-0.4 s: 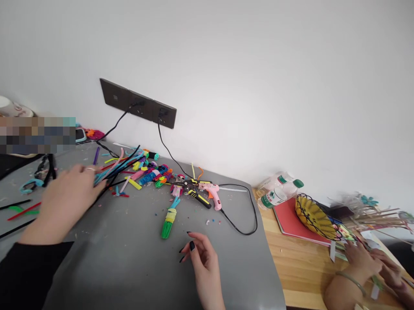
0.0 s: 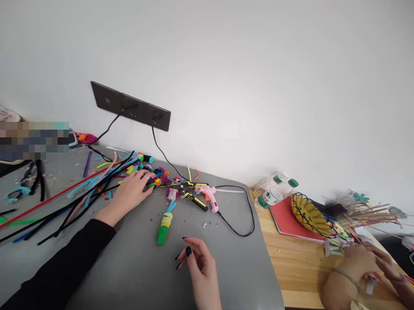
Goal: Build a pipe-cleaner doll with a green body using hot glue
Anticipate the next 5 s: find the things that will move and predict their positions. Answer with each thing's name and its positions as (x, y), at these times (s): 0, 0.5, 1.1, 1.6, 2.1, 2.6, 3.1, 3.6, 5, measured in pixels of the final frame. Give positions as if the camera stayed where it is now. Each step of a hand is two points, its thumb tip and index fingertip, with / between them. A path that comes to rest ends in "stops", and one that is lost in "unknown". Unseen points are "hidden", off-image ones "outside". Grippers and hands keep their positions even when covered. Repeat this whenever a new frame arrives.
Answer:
short black pipe cleaner: hidden (157, 183) (155, 182) (148, 189) (164, 215) (160, 222) (163, 221) (166, 220) (156, 207)
left hand: (151, 185)/(153, 175) (151, 176)/(156, 179) (153, 181)/(153, 184) (145, 190)/(141, 186) (166, 217)/(161, 215) (170, 220)/(166, 221) (158, 203)/(156, 200) (161, 208)/(157, 205) (146, 214)/(144, 213)
right hand: (187, 247)/(182, 242) (188, 247)/(180, 244) (188, 249)/(177, 250) (181, 236)/(174, 234) (162, 233)/(160, 237) (163, 237)/(161, 244) unknown

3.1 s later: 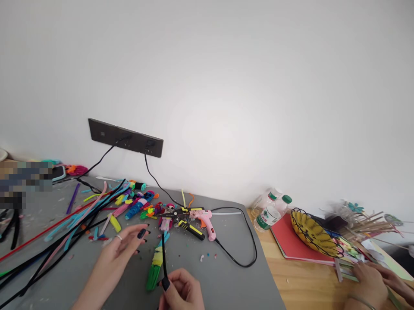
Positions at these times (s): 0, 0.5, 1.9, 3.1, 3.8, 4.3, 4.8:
short black pipe cleaner: (155, 258) (159, 256) (148, 241) (162, 231) (173, 219) (162, 204) (162, 201)
pink hot glue gun: (205, 220) (205, 220) (205, 220) (205, 220) (205, 220) (205, 216) (217, 206)
left hand: (149, 236)/(148, 233) (153, 241)/(148, 238) (136, 251)/(134, 250) (160, 232)/(162, 230) (170, 219)/(173, 218) (162, 203)/(170, 199) (163, 199)/(170, 195)

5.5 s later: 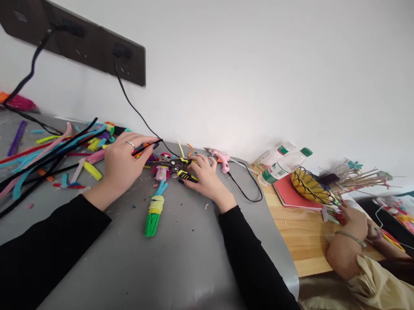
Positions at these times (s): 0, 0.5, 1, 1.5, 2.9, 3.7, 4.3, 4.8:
short black pipe cleaner: (148, 146) (149, 146) (151, 151) (151, 156) (158, 149) stops
black and yellow pliers: (183, 169) (191, 161) (199, 169) (195, 173) (193, 170) stops
left hand: (150, 142)/(157, 142) (151, 147)/(152, 143) (164, 153)/(162, 156) (170, 160)/(166, 165) (162, 150)/(160, 157) (161, 151)/(159, 160) (158, 151)/(159, 157) (161, 150)/(161, 164)
right hand: (184, 180)/(186, 176) (193, 177)/(196, 157) (197, 184)/(196, 165) (202, 186)/(193, 166) (189, 188)/(188, 166) (189, 188)/(189, 167) (191, 185)/(191, 166) (198, 185)/(191, 167)

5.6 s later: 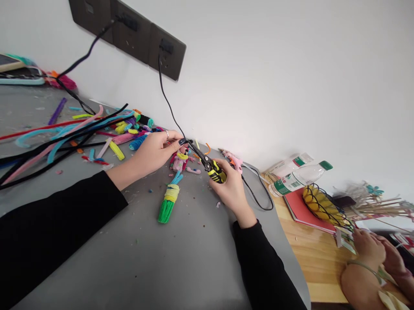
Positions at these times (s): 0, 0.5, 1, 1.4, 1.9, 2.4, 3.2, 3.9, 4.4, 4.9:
short black pipe cleaner: (185, 141) (185, 142) (185, 143) (185, 144) (187, 161) (188, 158) (184, 146) (184, 145) (196, 169) (197, 170)
black and yellow pliers: (210, 165) (210, 166) (210, 167) (210, 168) (214, 181) (217, 173) (212, 169) (211, 183) (208, 184) (208, 184)
left hand: (189, 141)/(184, 148) (189, 142)/(184, 151) (189, 142)/(184, 151) (187, 145)/(184, 152) (185, 162)/(190, 158) (185, 160)/(189, 157) (182, 148)/(181, 149) (183, 146)/(183, 147) (194, 170)/(196, 173) (195, 172)/(196, 176)
right hand: (213, 181)/(208, 162) (212, 181)/(207, 162) (212, 181)/(208, 164) (213, 182)/(208, 166) (219, 194)/(209, 181) (219, 188)/(214, 173) (208, 180)/(212, 159) (216, 193)/(208, 173) (209, 174)/(201, 172) (207, 174)/(200, 174)

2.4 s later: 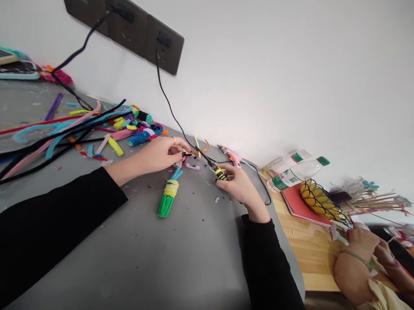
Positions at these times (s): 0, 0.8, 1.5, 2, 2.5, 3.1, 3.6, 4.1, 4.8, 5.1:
short black pipe cleaner: (187, 154) (182, 142) (183, 141) (195, 165) (196, 166) (197, 167) (200, 167) (195, 157) stops
black and yellow pliers: (215, 169) (211, 164) (210, 179) (206, 178) stops
left hand: (184, 156)/(188, 154) (180, 144)/(180, 145) (181, 143)/(182, 143) (193, 166)/(195, 169) (194, 168)/(195, 172) (195, 168)/(195, 173) (195, 167)/(196, 174) (191, 159)/(198, 160) (189, 155)/(196, 156) (189, 154)/(196, 155)
right hand: (218, 183)/(212, 170) (207, 176)/(211, 155) (214, 188)/(207, 169) (207, 169)/(200, 168) (206, 169)/(199, 170) (204, 170)/(202, 175) (206, 166)/(204, 172) (212, 163)/(208, 161) (253, 159)/(255, 153) (260, 167)/(263, 162)

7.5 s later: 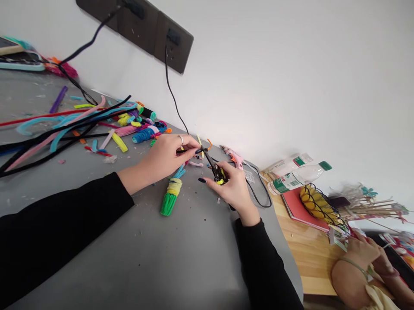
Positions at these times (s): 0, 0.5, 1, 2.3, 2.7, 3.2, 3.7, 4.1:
short black pipe cleaner: (195, 151) (195, 150) (196, 150) (187, 135) (189, 137) (190, 140) (197, 159) (200, 164)
black and yellow pliers: (218, 172) (218, 173) (217, 171) (244, 166) (239, 165) (213, 182) stops
left hand: (196, 148)/(198, 150) (196, 147)/(198, 150) (196, 149)/(198, 151) (184, 137)/(188, 137) (188, 140)/(189, 139) (189, 142)/(191, 141) (198, 158)/(200, 158) (201, 164)/(203, 166)
right hand: (201, 177)/(211, 174) (201, 177)/(211, 174) (207, 173)/(213, 175) (232, 161)/(230, 156) (224, 167)/(225, 162) (208, 186)/(213, 175) (231, 171)/(220, 165) (213, 168)/(207, 169)

